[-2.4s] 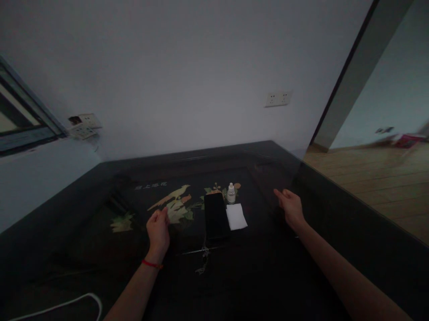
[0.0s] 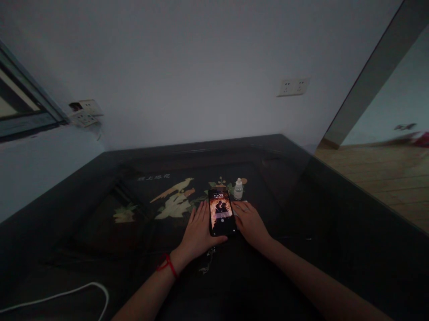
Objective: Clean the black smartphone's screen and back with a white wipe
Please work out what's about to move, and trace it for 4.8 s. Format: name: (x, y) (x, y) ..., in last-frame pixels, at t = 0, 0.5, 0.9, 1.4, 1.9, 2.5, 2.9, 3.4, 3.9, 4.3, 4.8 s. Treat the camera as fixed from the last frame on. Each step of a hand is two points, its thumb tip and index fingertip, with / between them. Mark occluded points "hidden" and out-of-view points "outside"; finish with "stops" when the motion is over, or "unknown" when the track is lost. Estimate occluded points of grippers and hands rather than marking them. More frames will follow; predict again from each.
black smartphone: (222, 212) (222, 212) (222, 212) (221, 212) (215, 206) (220, 230) (212, 228) (212, 230) (212, 229) (213, 232) (209, 232)
left hand: (225, 238)/(213, 204) (225, 237)/(213, 203) (226, 238)/(213, 203) (221, 223)/(208, 205) (212, 209)/(205, 197) (208, 226)/(205, 213) (197, 216)/(193, 216) (195, 220)/(189, 219) (196, 215)/(190, 217) stops
right hand: (238, 215)/(228, 204) (238, 215)/(228, 205) (238, 215)/(229, 205) (238, 213)/(229, 208) (239, 216)/(225, 207) (248, 219)/(239, 211) (243, 238)/(235, 219) (245, 244)/(237, 222) (245, 245)/(235, 221) (245, 248)/(235, 223) (243, 252)/(233, 225)

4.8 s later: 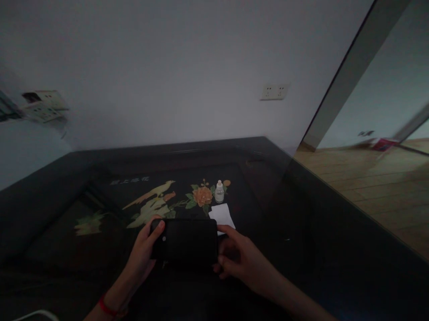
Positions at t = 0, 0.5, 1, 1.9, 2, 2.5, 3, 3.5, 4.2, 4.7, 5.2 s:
black smartphone: (185, 241) (192, 248) (194, 249) (192, 249) (193, 249) (191, 253) (193, 241) (201, 236) (218, 242) (191, 240) (199, 225)
black phone case: hidden hidden hidden hidden hidden hidden hidden (202, 236) (218, 231) (157, 223) (166, 225)
left hand: (169, 221)/(165, 227) (174, 228)/(169, 229) (162, 222)/(167, 228) (164, 221)/(166, 229) (165, 223)/(166, 231) (168, 220)/(169, 230) (165, 217)/(171, 222) (174, 227)/(186, 219) (191, 269)/(205, 270) (142, 224)/(147, 214) (159, 227)/(158, 211)
right hand: (220, 261)/(211, 232) (227, 243)/(214, 235) (229, 247)/(215, 237) (224, 251)/(209, 236) (226, 250)/(210, 236) (223, 259)/(206, 241) (226, 237)/(218, 220) (232, 219)/(229, 215) (232, 224)/(233, 223) (198, 216)/(201, 213) (185, 196)/(190, 188)

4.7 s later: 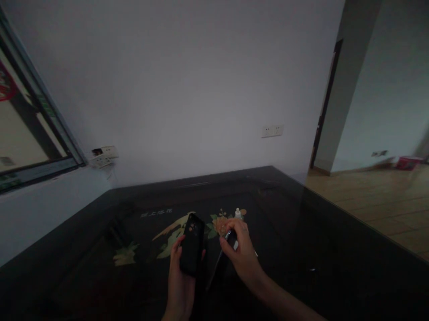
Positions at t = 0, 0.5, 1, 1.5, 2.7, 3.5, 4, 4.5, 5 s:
black smartphone: (220, 262) (220, 254) (221, 256) (220, 255) (231, 253) stops
black phone case: (192, 245) (194, 252) (199, 251) (200, 256) (199, 249) stops
white dropper cap: (238, 212) (238, 212) (238, 212) (238, 212) (235, 211) (235, 211) (235, 211) (246, 195) (239, 222)
left hand: (182, 245)/(183, 238) (189, 253)/(187, 238) (187, 256)/(188, 240) (184, 262)/(187, 246) (237, 220)/(235, 222) (237, 221)/(234, 221) stops
right hand: (225, 237)/(227, 234) (209, 224)/(212, 217) (208, 227)/(212, 220) (208, 226)/(212, 219) (232, 212)/(233, 208) (232, 211)/(234, 210) (232, 211)/(235, 211) (244, 196)/(241, 195) (238, 219)/(238, 221)

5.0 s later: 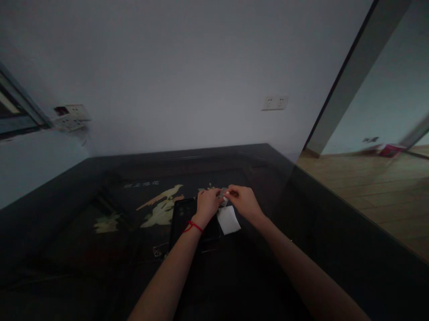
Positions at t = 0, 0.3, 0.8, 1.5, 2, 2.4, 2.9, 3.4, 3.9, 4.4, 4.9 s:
black phone case: (182, 221) (182, 221) (182, 221) (182, 221) (182, 221) (182, 221) (184, 225) (173, 225) (209, 258) (210, 278) (209, 281)
white wipe: (229, 220) (229, 220) (229, 220) (229, 220) (229, 220) (226, 223) (225, 218) (238, 206) (243, 210) (218, 225) (224, 221)
white dropper cap: (225, 198) (227, 198) (231, 184) (223, 187) stops
left hand: (224, 199)/(221, 193) (224, 199)/(221, 194) (226, 198)/(221, 194) (225, 199)/(220, 193) (226, 199)/(221, 194) (226, 198)/(221, 190) (181, 217)/(176, 210) (174, 218)/(171, 213) (206, 258)/(207, 234) (206, 264)/(212, 243) (208, 267)/(214, 246)
right hand: (225, 194)/(225, 196) (228, 194)/(227, 197) (231, 182)/(229, 181) (221, 188)/(225, 185) (226, 189)/(230, 185) (230, 217)/(235, 212) (224, 212)/(227, 207) (237, 198)/(235, 197) (244, 212)/(239, 207) (224, 231)/(215, 226) (228, 230)/(218, 222)

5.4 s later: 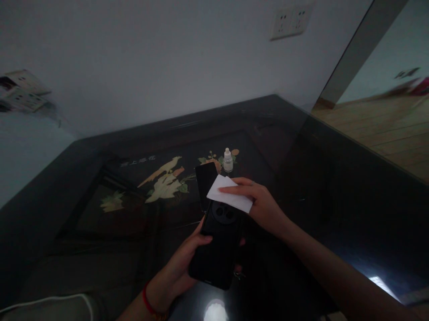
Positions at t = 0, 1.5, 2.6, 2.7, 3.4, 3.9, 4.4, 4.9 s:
black phone case: (217, 243) (217, 248) (211, 236) (212, 240) (208, 231) (205, 226) stops
white wipe: (229, 194) (231, 198) (236, 202) (229, 204) (231, 199) (229, 198) (227, 210) (222, 209)
left hand: (213, 238)/(217, 213) (215, 236)/(221, 217) (208, 229)/(218, 217) (209, 230)/(220, 218) (200, 220)/(212, 210) (196, 219)/(206, 206) (191, 213)/(205, 204) (194, 225)/(190, 197)
right hand: (230, 199)/(218, 191) (237, 198)/(225, 191) (239, 200)/(227, 193) (235, 199)/(223, 194) (234, 197)/(226, 192) (233, 199)/(223, 193) (228, 209)/(219, 199) (225, 213)/(215, 202)

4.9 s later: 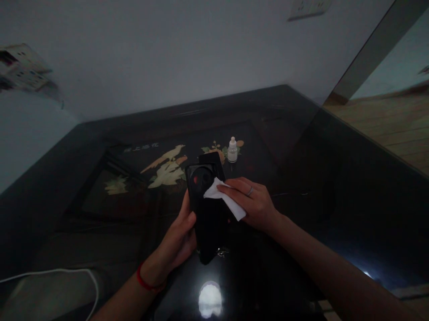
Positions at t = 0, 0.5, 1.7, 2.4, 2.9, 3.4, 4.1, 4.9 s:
black phone case: (205, 211) (200, 210) hidden hidden hidden (182, 226) (182, 216) (226, 252)
white wipe: (225, 197) (220, 202) (223, 201) (225, 210) (223, 208) (220, 220) (230, 200) (225, 200)
left hand: (197, 210)/(193, 184) (201, 223)/(199, 188) unknown
right hand: (228, 201)/(218, 190) (224, 203)/(214, 193) (227, 201)/(215, 191) (223, 215)/(213, 206) (222, 210)/(212, 198) (220, 220)/(208, 212) (229, 205)/(217, 197) (229, 201)/(214, 187)

